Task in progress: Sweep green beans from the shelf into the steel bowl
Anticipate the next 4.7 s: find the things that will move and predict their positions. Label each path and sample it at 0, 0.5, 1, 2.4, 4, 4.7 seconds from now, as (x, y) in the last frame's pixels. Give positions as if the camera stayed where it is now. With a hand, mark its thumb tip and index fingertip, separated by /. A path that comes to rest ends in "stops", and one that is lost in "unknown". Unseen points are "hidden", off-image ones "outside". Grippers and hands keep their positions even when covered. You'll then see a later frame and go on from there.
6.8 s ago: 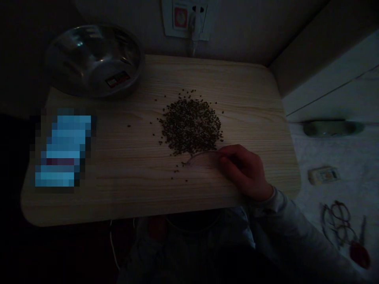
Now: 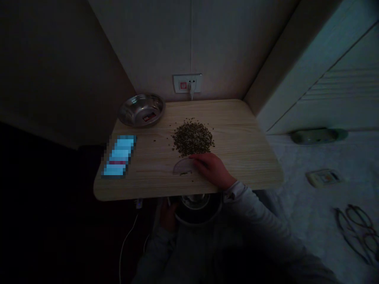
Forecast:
clear plastic scraper: (184, 166) (204, 161) (206, 170) (203, 178) (180, 191) (206, 152)
large steel bowl: (195, 206) (194, 198) (197, 204) (197, 207) (187, 210) (186, 207)
pile of green beans: (193, 139) (194, 141) (196, 149) (196, 149) (196, 149) (193, 146)
left hand: (176, 203)/(177, 195) (177, 208)/(175, 190) (179, 209)/(177, 193) (178, 212)/(176, 199) (166, 211)/(166, 206) (164, 209)/(166, 203)
right hand: (194, 162)/(188, 159) (217, 161)/(210, 155) (220, 169)/(213, 165) (217, 179)/(210, 175) (192, 189)/(186, 183) (218, 155)/(213, 152)

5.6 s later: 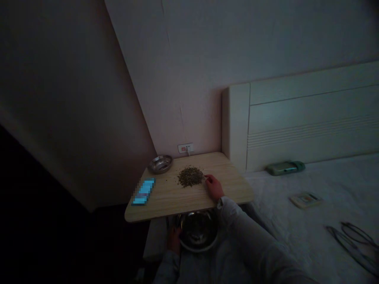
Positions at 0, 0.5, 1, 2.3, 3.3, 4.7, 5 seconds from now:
clear plastic scraper: (199, 179) (199, 179) (198, 180) (198, 183) (197, 186) (193, 193) (193, 196)
right hand: (207, 181)/(203, 177) (207, 181)/(203, 177) (206, 181)/(203, 177) (205, 183)/(201, 181) (205, 185)/(200, 182) (203, 190)/(198, 188) (203, 195)/(198, 191)

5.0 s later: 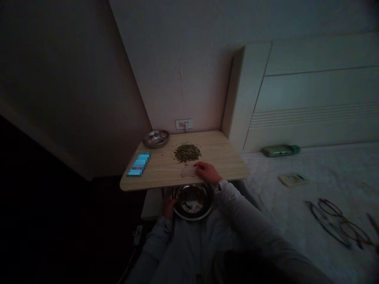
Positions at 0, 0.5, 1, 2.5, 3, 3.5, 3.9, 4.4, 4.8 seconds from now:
clear plastic scraper: (188, 171) (188, 175) (193, 168) (184, 173) (187, 177) (194, 158) (193, 161) (191, 163) (190, 165)
right hand: (198, 170)/(193, 167) (197, 172)/(192, 170) (204, 168)/(199, 166) (193, 170)/(190, 168) (194, 173)/(189, 171) (200, 159)/(196, 157) (199, 160)/(196, 157) (198, 162)/(195, 159) (198, 163)/(194, 160)

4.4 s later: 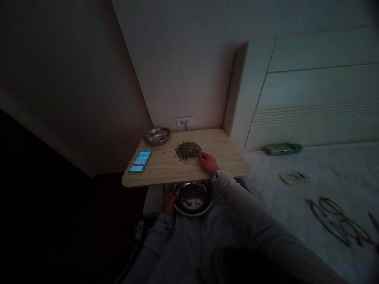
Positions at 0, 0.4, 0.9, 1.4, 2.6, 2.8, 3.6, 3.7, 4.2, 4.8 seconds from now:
clear plastic scraper: (192, 160) (191, 162) (190, 163) (190, 167) (192, 165) (195, 159) (187, 164) (187, 165) (187, 168) (187, 173)
right hand: (199, 159)/(196, 156) (199, 160)/(195, 157) (200, 161)/(195, 159) (199, 165)/(195, 163) (200, 165)/(196, 164) (201, 159)/(198, 157) (196, 162)/(192, 160) (196, 163)/(193, 161) (196, 166)/(192, 164) (195, 170)/(192, 168)

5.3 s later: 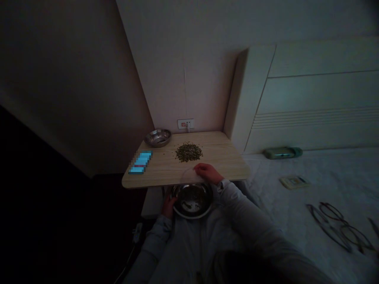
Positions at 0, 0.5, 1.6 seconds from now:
clear plastic scraper: (188, 175) (206, 152) (206, 158)
right hand: (197, 172)/(193, 171) (213, 153)/(210, 151) (214, 158)/(211, 156)

